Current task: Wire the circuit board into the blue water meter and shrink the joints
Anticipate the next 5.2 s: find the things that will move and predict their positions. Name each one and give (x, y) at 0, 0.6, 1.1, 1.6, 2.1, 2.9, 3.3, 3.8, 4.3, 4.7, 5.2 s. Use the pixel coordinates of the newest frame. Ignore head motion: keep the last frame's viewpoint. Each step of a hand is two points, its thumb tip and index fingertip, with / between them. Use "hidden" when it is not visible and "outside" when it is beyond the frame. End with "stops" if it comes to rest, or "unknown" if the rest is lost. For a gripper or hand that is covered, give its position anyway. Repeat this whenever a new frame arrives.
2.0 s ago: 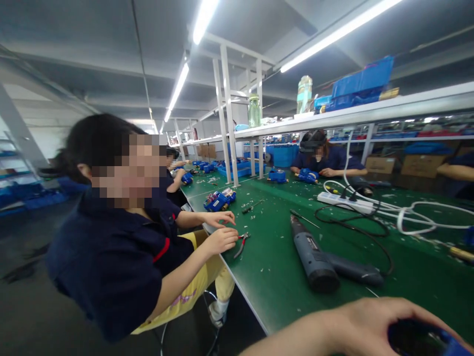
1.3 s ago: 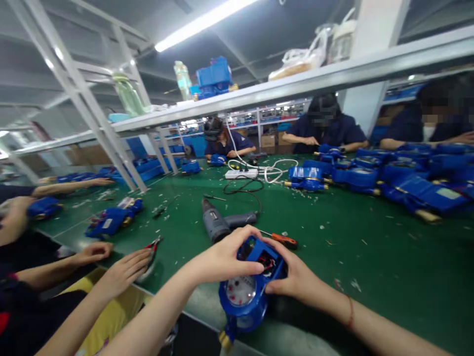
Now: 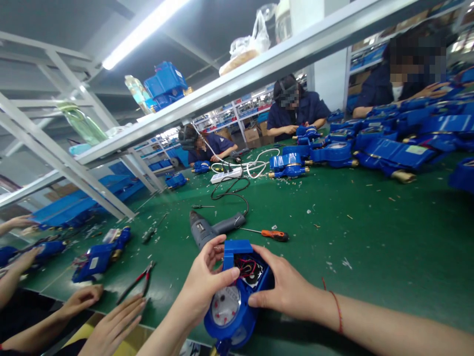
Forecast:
blue water meter body: (235, 301) (236, 297) (236, 296) (235, 298) (236, 298) (237, 298) (234, 303) (241, 304) stops
left hand: (240, 267)/(225, 238) (235, 257)/(217, 232) (236, 258)/(215, 233) (237, 259)/(215, 234) (237, 260)/(215, 233) (231, 262)/(214, 233) (228, 260)/(212, 234) (230, 265)/(215, 231) (235, 265)/(219, 229) (237, 265)/(219, 229) (234, 270)/(219, 231)
right hand: (247, 308)/(245, 246) (254, 267)/(252, 261) (250, 270)/(251, 271) (248, 262)/(250, 268) (249, 264)/(252, 269) (245, 264)/(240, 264) (244, 277)/(242, 285) (242, 259)/(239, 257) (253, 261)/(246, 260) (254, 265)/(245, 270) (240, 265)/(241, 264)

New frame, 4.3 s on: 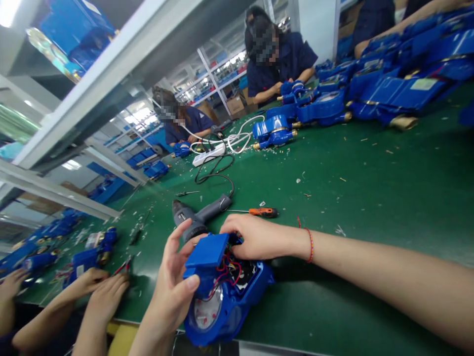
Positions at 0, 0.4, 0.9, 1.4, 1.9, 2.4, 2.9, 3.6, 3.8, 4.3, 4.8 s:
blue water meter body: (226, 300) (228, 301) (228, 302) (228, 300) (224, 295) (225, 292) stops
left hand: (203, 270)/(190, 222) (204, 271)/(190, 223) (201, 277)/(188, 226) (201, 275)/(191, 226) (201, 256)/(195, 228) (201, 251)/(197, 226) (197, 246)/(194, 226) (197, 251)/(192, 228) stops
right hand: (236, 251)/(226, 252) (238, 255)/(226, 263) (220, 258)/(221, 257) (224, 251)/(225, 259) (247, 270)/(241, 267) (236, 260)/(237, 264) (238, 249)/(237, 250) (242, 249)/(242, 257) (239, 244)/(239, 252) (239, 232)/(239, 236) (243, 254)/(238, 257)

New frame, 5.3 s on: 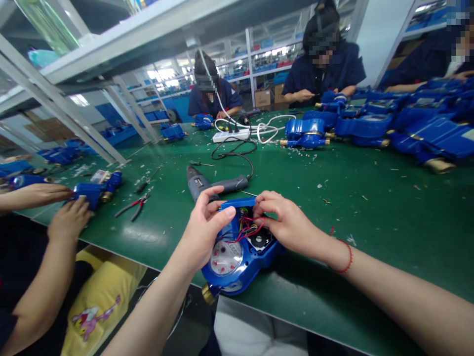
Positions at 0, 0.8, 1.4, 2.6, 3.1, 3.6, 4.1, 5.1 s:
right hand: (258, 219)/(258, 224) (259, 231)/(262, 234) (264, 211)/(257, 202) (259, 224)/(258, 223) (249, 227)/(252, 223) (259, 221)/(255, 220) (258, 229)/(259, 225) (254, 232)/(250, 227)

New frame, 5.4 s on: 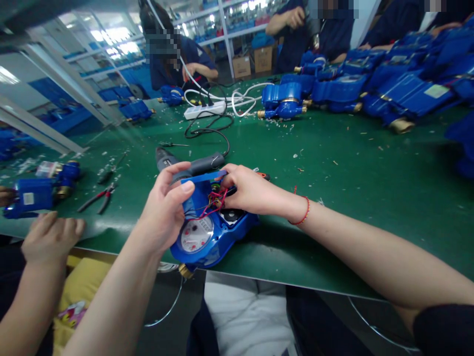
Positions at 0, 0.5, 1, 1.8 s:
blue circuit board module with wires: (202, 186) (203, 186) (207, 193) (213, 198)
left hand: (200, 181)/(191, 166) (200, 182)/(192, 166) (202, 193)/(195, 164) (209, 217)/(200, 172)
right hand: (220, 204)/(224, 204) (227, 200)/(225, 204) (230, 209)/(231, 209) (213, 214)/(212, 212)

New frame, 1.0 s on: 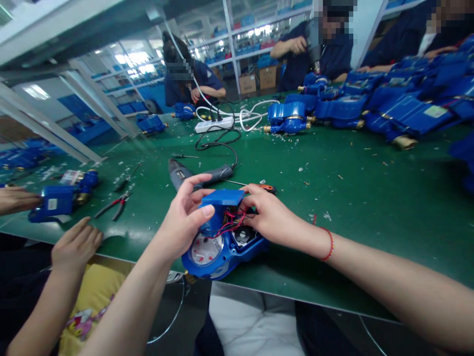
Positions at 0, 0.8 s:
left hand: (218, 206)/(210, 178) (221, 228)/(215, 186)
right hand: (239, 220)/(241, 220) (224, 224)/(224, 222)

